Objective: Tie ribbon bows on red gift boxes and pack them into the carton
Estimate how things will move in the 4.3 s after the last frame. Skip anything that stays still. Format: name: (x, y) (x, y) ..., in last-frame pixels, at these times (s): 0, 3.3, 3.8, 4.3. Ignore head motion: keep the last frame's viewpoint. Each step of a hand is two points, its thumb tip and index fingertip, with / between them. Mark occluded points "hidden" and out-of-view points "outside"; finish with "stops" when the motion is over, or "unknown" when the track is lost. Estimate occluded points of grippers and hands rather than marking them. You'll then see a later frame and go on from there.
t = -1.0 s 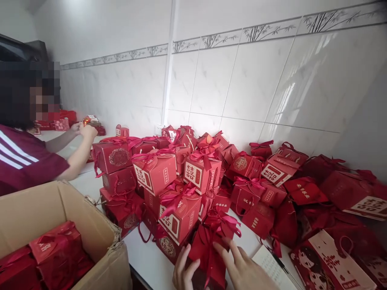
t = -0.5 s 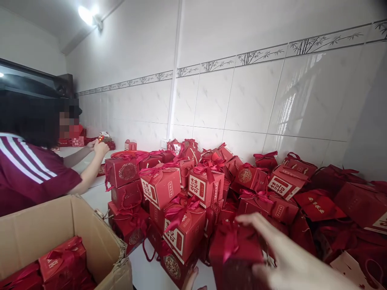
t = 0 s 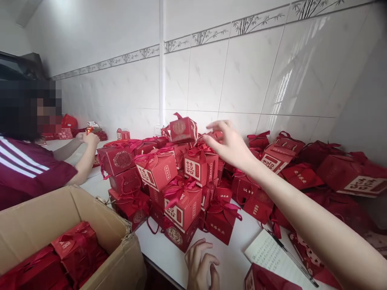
dark red hexagonal gift box with gold emblem: (183, 130) (197, 140) stops

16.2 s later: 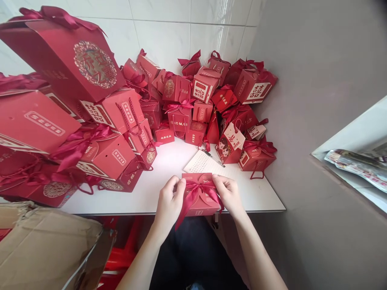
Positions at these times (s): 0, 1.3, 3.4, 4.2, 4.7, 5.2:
pinkish-red square gift box with satin bow: (200, 194) (205, 195) (97, 239) (31, 265) (89, 237) (63, 254)
left hand: (183, 180)/(176, 195) (210, 221)/(212, 238) unknown
right hand: (213, 174)/(220, 193) (202, 216)/(239, 177) (117, 204)/(87, 230) unknown

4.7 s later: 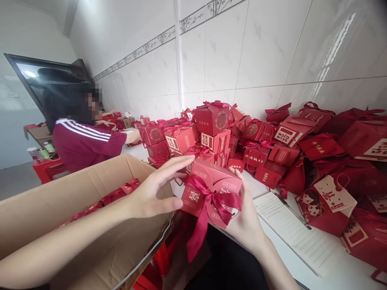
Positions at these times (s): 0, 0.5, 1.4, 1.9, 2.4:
pinkish-red square gift box with satin bow: (212, 193) (216, 189) (219, 190) (219, 191) (215, 191)
left hand: (186, 208)/(195, 164) (201, 209)/(201, 215) (210, 230)/(215, 232) (207, 223)/(210, 224) (201, 221)/(206, 222)

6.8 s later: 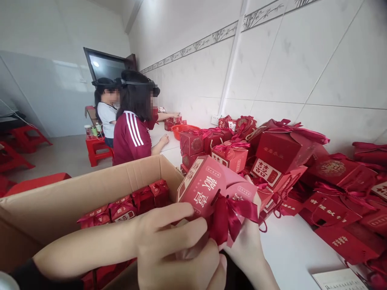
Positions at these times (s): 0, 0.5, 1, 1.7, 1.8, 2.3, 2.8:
pinkish-red square gift box with satin bow: (218, 196) (207, 184) (213, 176) (216, 178) (217, 179) (198, 173) (179, 166)
left hand: (216, 247)/(219, 273) (191, 209)/(194, 225) (205, 209)/(204, 220) (202, 205)/(202, 223) (202, 201)/(202, 216) (181, 170)/(183, 141) (164, 140)/(176, 157)

